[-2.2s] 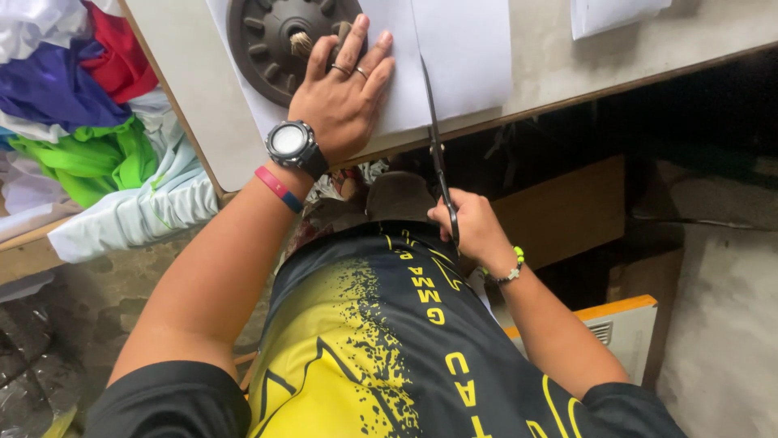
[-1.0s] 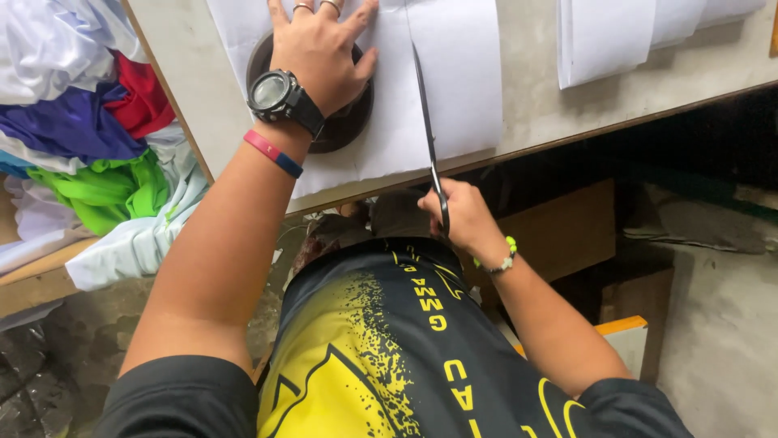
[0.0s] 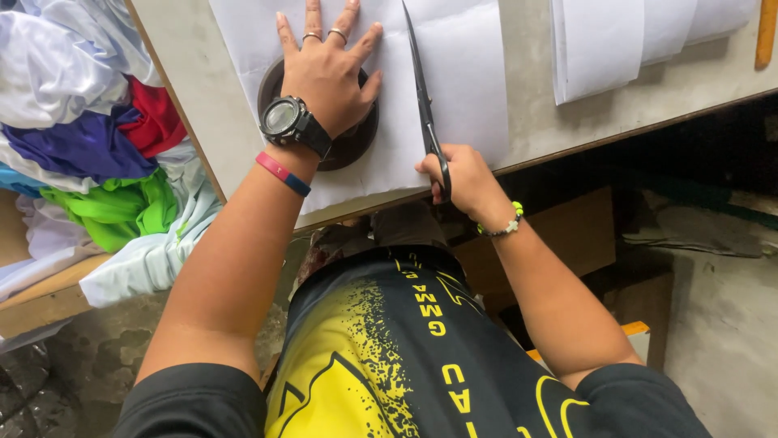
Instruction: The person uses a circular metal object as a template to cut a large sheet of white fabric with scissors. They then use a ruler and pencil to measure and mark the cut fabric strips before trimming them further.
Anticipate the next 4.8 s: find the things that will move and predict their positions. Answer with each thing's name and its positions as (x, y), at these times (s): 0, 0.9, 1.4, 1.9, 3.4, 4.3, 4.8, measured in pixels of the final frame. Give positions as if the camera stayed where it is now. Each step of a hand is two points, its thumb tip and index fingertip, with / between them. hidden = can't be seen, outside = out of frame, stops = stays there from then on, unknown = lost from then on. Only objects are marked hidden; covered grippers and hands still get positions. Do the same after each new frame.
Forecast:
black tailor scissors: (425, 112) (412, 69) (407, 36) outside outside outside outside
left hand: (380, 73)/(379, 25) (379, 73)/(378, 25) (379, 72)/(377, 22) (378, 72)/(376, 21) (376, 68)/(375, 13) stops
right hand: (422, 168)/(430, 181) (406, 126)/(413, 143) (404, 97)/(403, 114) (400, 61)/(398, 78) outside outside outside

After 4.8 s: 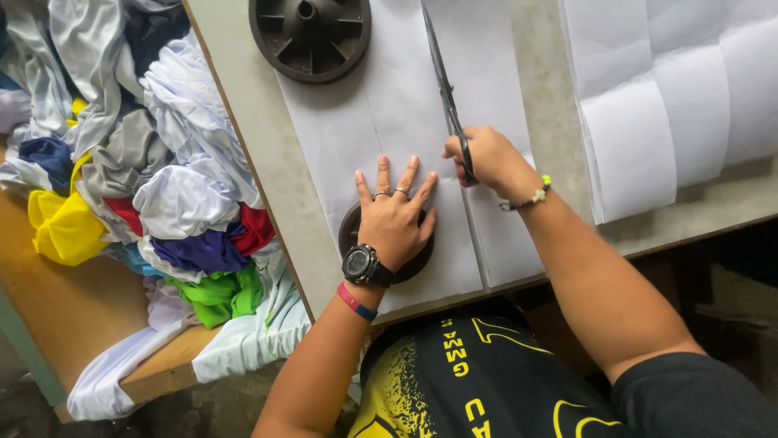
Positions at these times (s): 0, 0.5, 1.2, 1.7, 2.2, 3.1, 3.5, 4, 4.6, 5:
black tailor scissors: (446, 95) (427, 15) (423, 2) outside (512, 73) (413, 176) (412, 184) (414, 187) (416, 194) (413, 188)
small round metal gear weight: (387, 240) (387, 240) (387, 240) (387, 240) (387, 240) (383, 241) (346, 270) stops
large round finned metal weight: (310, 27) (310, 27) (310, 27) (310, 27) (310, 27) (310, 27) (310, 27) (310, 27) (281, 60) (275, 100)
white fabric strip: hidden hidden (487, 151) (501, 129) (545, 101) (573, 120) stops
left hand: (431, 209)/(434, 173) (434, 210)/(433, 174) (434, 212)/(434, 175) (433, 213)/(433, 177) (433, 214)/(436, 179) (394, 249)/(382, 241) (354, 281)/(345, 273) (289, 154)/(275, 152) (279, 47)/(279, 43) (367, 220)/(358, 196)
right hand: (441, 145)/(452, 160) (422, 73)/(433, 81) (414, 51)/(427, 62) (475, 35)/(483, 51) (525, 116)/(554, 86) (451, 213)/(453, 208) (441, 216)/(446, 216) (434, 219)/(442, 200) (450, 211)/(443, 188) (447, 218)/(444, 198)

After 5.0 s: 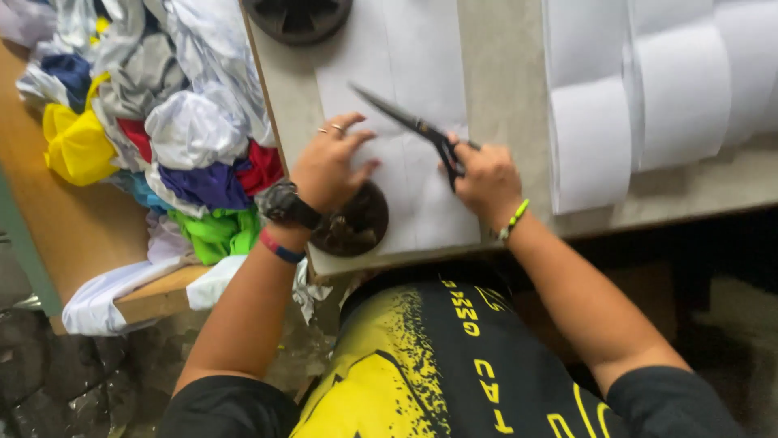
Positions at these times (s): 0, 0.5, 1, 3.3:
black tailor scissors: (423, 128) (459, 298) (433, 309) (420, 261)
left hand: (373, 154)/(368, 127) (399, 209)/(392, 151) (411, 233)/(378, 178) (381, 176)/(354, 170)
right hand: (452, 163)/(452, 141) (445, 348)/(459, 351) (426, 357)/(431, 358) (408, 306)/(413, 315)

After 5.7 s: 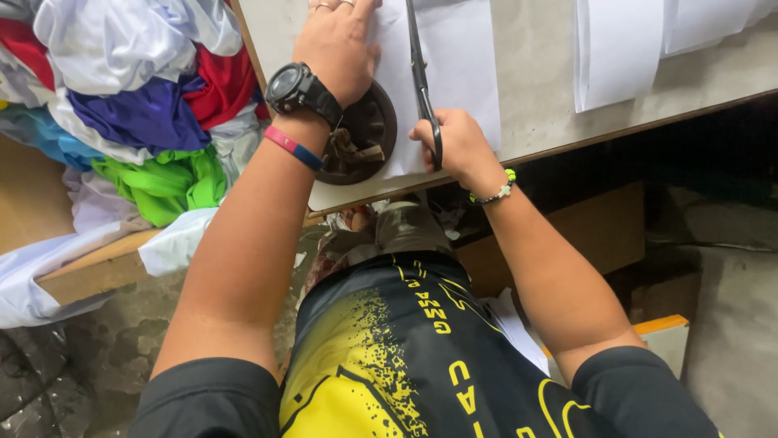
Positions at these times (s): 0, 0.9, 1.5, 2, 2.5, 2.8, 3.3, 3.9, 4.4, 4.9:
black tailor scissors: (419, 73) (412, 21) outside outside outside outside outside outside outside outside
right hand: (416, 132)/(420, 146) (411, 87)/(409, 101) (407, 48)/(401, 64) (395, 8)/(395, 23) outside outside outside outside outside outside

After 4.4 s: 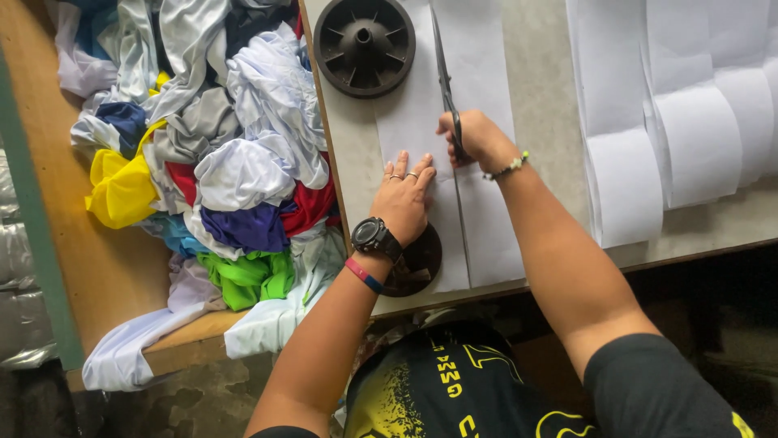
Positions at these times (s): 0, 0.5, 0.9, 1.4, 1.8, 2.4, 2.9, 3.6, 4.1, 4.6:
black tailor scissors: (445, 83) (436, 41) (433, 29) (431, 14) (435, 7) (654, 232) outside outside (706, 92) (687, 98)
white fabric strip: hidden hidden hidden hidden (489, 142) (489, 142) (504, 127) (565, 109) (557, 120) (557, 120)
left hand: (425, 201)/(433, 170) (421, 197)/(432, 170) (419, 199)/(432, 170) (421, 199)/(431, 171) (413, 199)/(431, 171) (419, 196)/(434, 168) (507, 212)/(479, 190) (564, 184)/(536, 160) (564, 269)/(534, 251) (497, 313)/(469, 304)
right hand: (435, 128)/(445, 139) (430, 88)/(441, 96) (428, 76)/(436, 83) (424, 59)/(435, 68) (431, 54)/(434, 60) (625, 272)/(626, 281) outside outside (702, 140)/(713, 145) (722, 145)/(724, 125)

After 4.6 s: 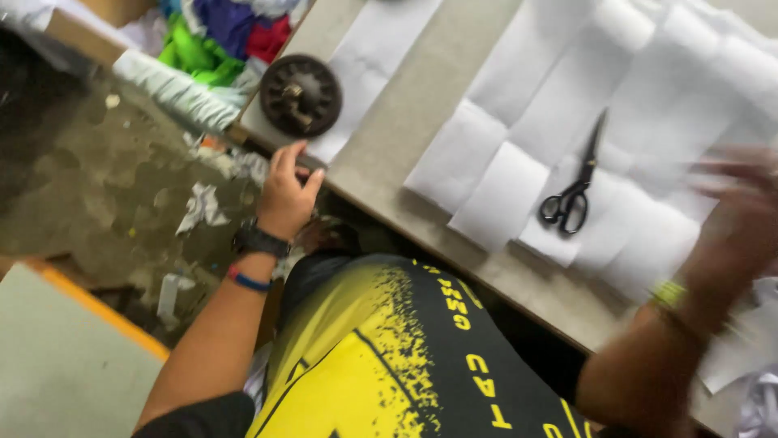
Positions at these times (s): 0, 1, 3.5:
small round metal gear weight: (300, 96) (293, 78) (408, 93)
left hand: (320, 171)/(305, 142) (305, 89)/(286, 74) outside
right hand: (561, 178)/(574, 168) (336, 117)/(343, 97) (326, 132)/(352, 106)

